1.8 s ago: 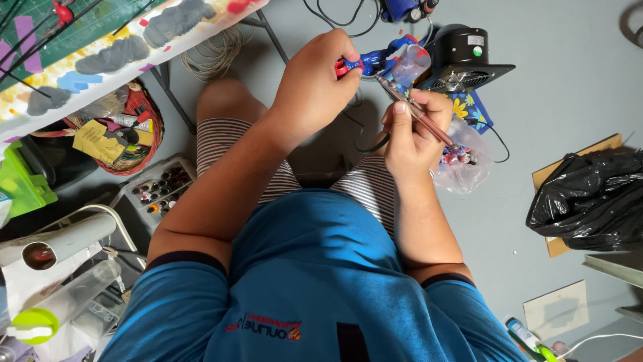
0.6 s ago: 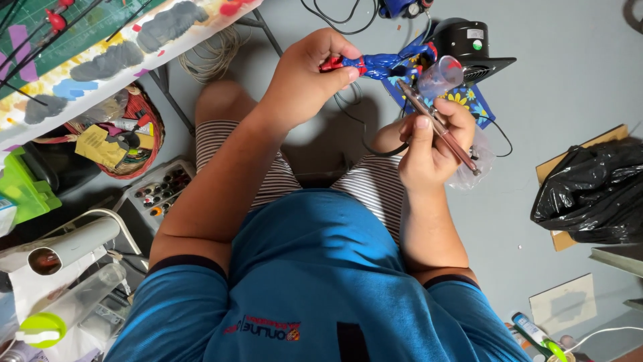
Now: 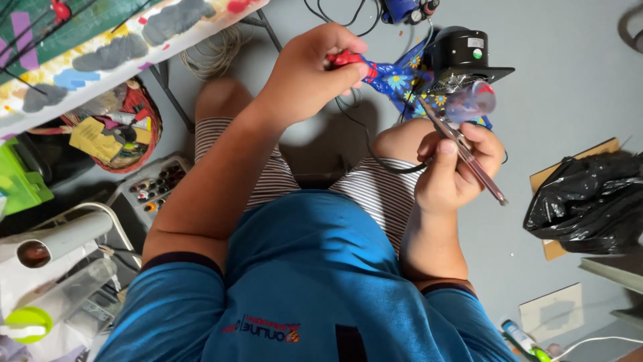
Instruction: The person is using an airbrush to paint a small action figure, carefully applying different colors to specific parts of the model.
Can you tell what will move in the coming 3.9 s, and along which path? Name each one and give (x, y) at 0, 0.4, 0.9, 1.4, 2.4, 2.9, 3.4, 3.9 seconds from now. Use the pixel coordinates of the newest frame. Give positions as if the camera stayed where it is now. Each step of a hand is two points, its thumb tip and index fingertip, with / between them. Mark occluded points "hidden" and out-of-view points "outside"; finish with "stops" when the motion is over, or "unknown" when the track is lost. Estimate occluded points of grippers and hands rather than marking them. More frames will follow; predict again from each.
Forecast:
red and blue action figure: (374, 73) (376, 83) (378, 89) (380, 93) (368, 93) (366, 92) (363, 92) (367, 88)
airbrush with clear paint cup: (457, 146) (465, 156) (467, 164) (470, 168) (452, 164) (451, 163) (450, 160) (447, 159)
left hand: (359, 72)/(362, 54) (369, 69)/(372, 39) (369, 82)/(377, 46) (369, 87)/(380, 49) (379, 66)/(351, 66) (379, 62)/(338, 65) (375, 63)/(339, 69) (366, 72)/(372, 57)
right hand: (452, 144)/(467, 134) (456, 156)/(475, 147) (459, 165)/(477, 154) (463, 167)/(483, 159) (443, 164)/(459, 153) (442, 162)/(458, 152) (441, 159)/(456, 149) (436, 154)/(450, 144)

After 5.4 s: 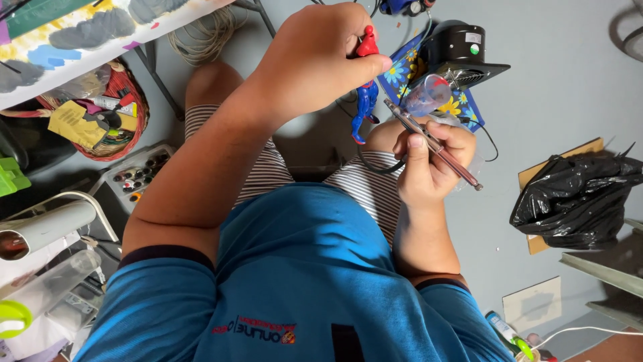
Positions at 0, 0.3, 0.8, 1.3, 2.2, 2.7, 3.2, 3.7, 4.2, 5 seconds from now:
red and blue action figure: (367, 86) (368, 88) (368, 89) (367, 86) (369, 89) (368, 86) (369, 86) (366, 72) (367, 48) outside
airbrush with clear paint cup: (427, 139) (427, 139) (426, 140) (429, 137) (430, 136) (431, 136) (430, 135) (426, 136) (444, 142) (423, 142)
left hand: (381, 64)/(346, 58) (385, 67)/(352, 60) (384, 68)/(354, 60) (378, 72)/(371, 52) (376, 77)/(378, 56) (369, 77)/(378, 55) (369, 74)/(379, 54) (360, 59)/(373, 36) (362, 32)/(365, 24) outside
right hand: (420, 138)/(433, 133) (420, 137)/(433, 132) (415, 138)/(431, 134) (421, 134)/(435, 132) (419, 133)/(435, 131) (421, 133)/(434, 120) (420, 131)/(435, 129) (420, 134)/(435, 121) (437, 139)/(449, 130) (415, 141)/(426, 129)

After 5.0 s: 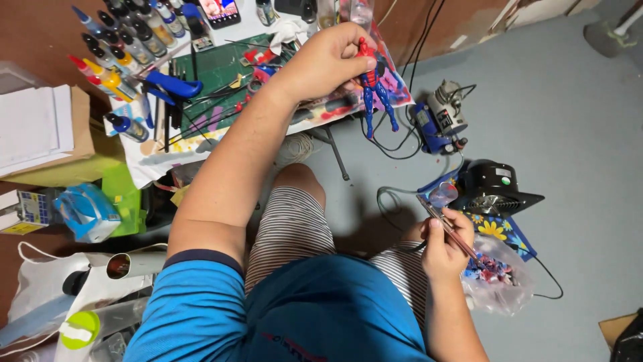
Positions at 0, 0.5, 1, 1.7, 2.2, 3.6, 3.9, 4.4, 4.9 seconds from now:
red and blue action figure: (371, 82) (320, 77) (284, 99) (274, 144) (286, 158) (382, 184) (384, 185) (376, 197) (366, 203)
airbrush with clear paint cup: (444, 223) (419, 222) (396, 223) (393, 225) (394, 225) (398, 198) (400, 199) (394, 213) (383, 214)
left hand: (372, 59)/(373, 52) (320, 56)/(316, 49) (276, 75)/(283, 66) (262, 134)/(280, 116) (276, 148)/(294, 129) outside (303, 281)/(330, 274) (352, 203)/(350, 185) (367, 206)/(375, 200)
right hand: (437, 221)/(445, 213) (412, 218)/(413, 207) (386, 220)/(381, 212) (384, 223)/(379, 215) (384, 223)/(380, 215) (374, 187)/(383, 192) (377, 188)/(388, 193) (368, 200)/(375, 201) (358, 209)/(372, 212)

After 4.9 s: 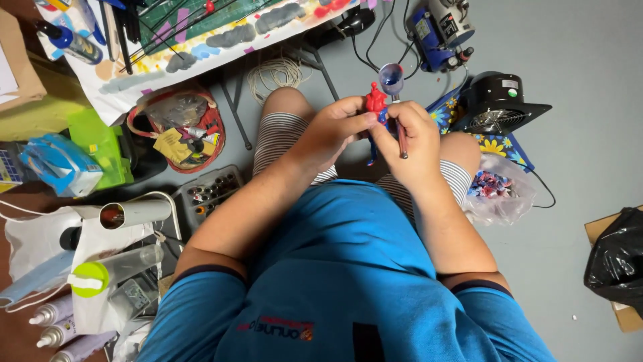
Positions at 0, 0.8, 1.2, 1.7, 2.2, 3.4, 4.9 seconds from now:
red and blue action figure: (378, 113) (353, 107) (359, 104) (357, 94) (346, 95) (396, 115) (392, 115)
airbrush with clear paint cup: (399, 123) (454, 126) (451, 126) (451, 122) (450, 121) (478, 179) (450, 162)
left hand: (380, 115)/(387, 110) (345, 85)/(366, 93) (353, 95)/(366, 92) (361, 96)/(357, 87) (353, 95)/(350, 88) (404, 126)/(403, 96) (406, 125)/(398, 96)
right hand: (369, 120)/(386, 122) (445, 119)/(455, 103) (440, 119)/(450, 106) (441, 116)/(452, 102) (440, 116)/(450, 105) (465, 173)/(480, 160) (433, 152)/(449, 143)

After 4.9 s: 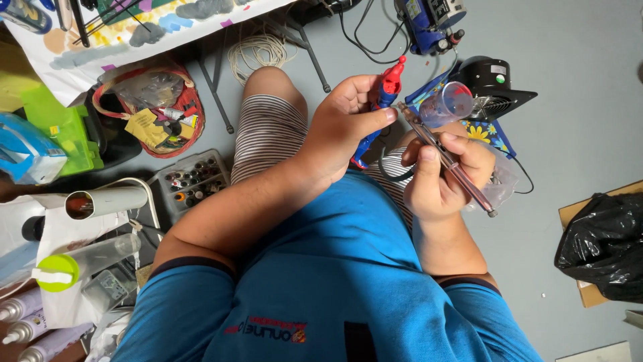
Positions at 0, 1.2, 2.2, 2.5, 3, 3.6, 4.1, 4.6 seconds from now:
red and blue action figure: (384, 103) (383, 103) (371, 98) (372, 97) (371, 97) (373, 98) (374, 98) (380, 100)
airbrush with clear paint cup: (444, 155) (441, 155) (445, 149) (447, 149) (452, 146) (453, 146) (453, 147) (457, 153)
left hand: (399, 114)/(391, 81) (398, 115)/(390, 82) (381, 94)/(380, 80) (376, 89)/(379, 77) (364, 90)/(375, 78) (377, 96)/(376, 72) (379, 103)/(377, 74) (380, 109)/(385, 77)
right hand: (427, 144)/(444, 135) (426, 143)/(443, 136) (434, 142)/(452, 127) (435, 142)/(453, 128) (440, 139)/(457, 124) (440, 138)/(457, 123) (442, 140)/(457, 126) (445, 145)/(462, 130)

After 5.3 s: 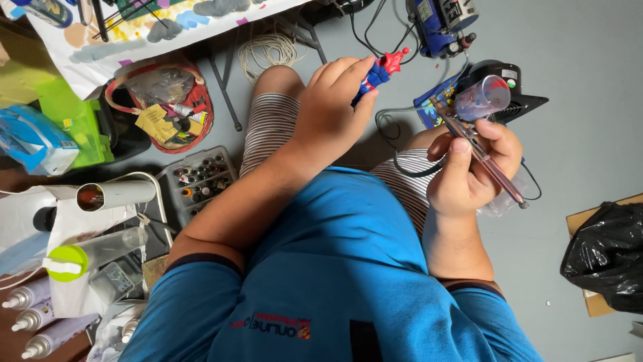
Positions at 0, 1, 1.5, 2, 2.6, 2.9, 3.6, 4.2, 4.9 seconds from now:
red and blue action figure: (374, 77) (293, 34) (298, 36) outside outside outside outside outside outside
airbrush with clear paint cup: (478, 153) (419, 120) (409, 119) (412, 120) (400, 125) stops
left hand: (370, 93)/(369, 59) (281, 29)/(290, 17) (286, 35)/(300, 13) outside outside outside outside outside outside
right hand: (465, 141)/(481, 131) (409, 114)/(417, 103) (401, 114)/(406, 105) (405, 116)/(410, 106) (392, 122)/(388, 114) (390, 122)/(385, 117) (388, 121)/(382, 116) (379, 123)/(382, 124) (390, 120)/(387, 123)

